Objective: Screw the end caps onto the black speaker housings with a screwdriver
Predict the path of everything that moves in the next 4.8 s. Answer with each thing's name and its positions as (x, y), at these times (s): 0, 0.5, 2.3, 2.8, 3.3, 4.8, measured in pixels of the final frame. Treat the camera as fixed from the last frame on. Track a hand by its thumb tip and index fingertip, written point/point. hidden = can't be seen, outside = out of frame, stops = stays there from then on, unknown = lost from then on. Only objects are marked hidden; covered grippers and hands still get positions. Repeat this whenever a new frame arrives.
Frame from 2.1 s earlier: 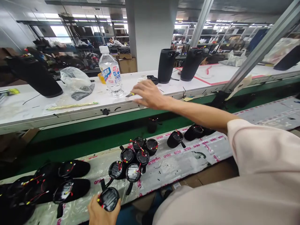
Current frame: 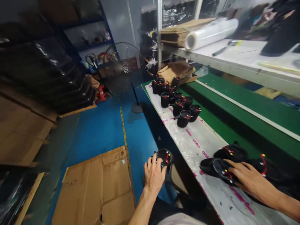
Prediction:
black speaker housing with wires: (163, 159) (130, 161) (89, 145) (85, 150) (82, 154) hidden
pair of black speaker housings: (219, 169) (185, 157) hidden (60, 128) (59, 156) (64, 171)
left hand: (162, 166)/(161, 163) (127, 168)/(127, 166) (91, 145)/(88, 148) unknown
right hand: (234, 175)/(227, 174) (201, 167)/(197, 162) unknown

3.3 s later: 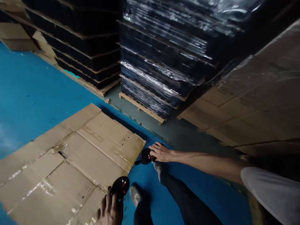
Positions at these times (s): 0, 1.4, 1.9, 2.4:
black speaker housing with wires: (120, 189) hidden hidden (127, 146)
pair of black speaker housings: (148, 156) (138, 139) (138, 138) (134, 138)
right hand: (154, 159)/(151, 155) (138, 146)/(136, 134) (143, 144)/(142, 136) (133, 142)/(131, 134)

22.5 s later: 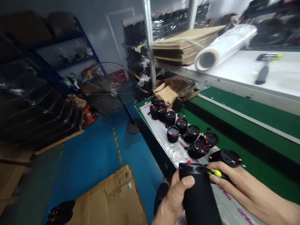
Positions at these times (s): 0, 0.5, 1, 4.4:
yellow and black utility knife: (217, 174) (219, 178) (216, 180) (217, 181)
black fabric-covered speaker housing: (199, 195) (197, 192) (199, 197) (200, 206)
left hand: (193, 181)/(196, 165) (193, 172)/(184, 159) (200, 173)/(184, 157) (180, 178)/(189, 168)
right hand: (218, 185)/(206, 168) (216, 183)/(217, 181) (215, 185)/(220, 183) (210, 187)/(207, 171)

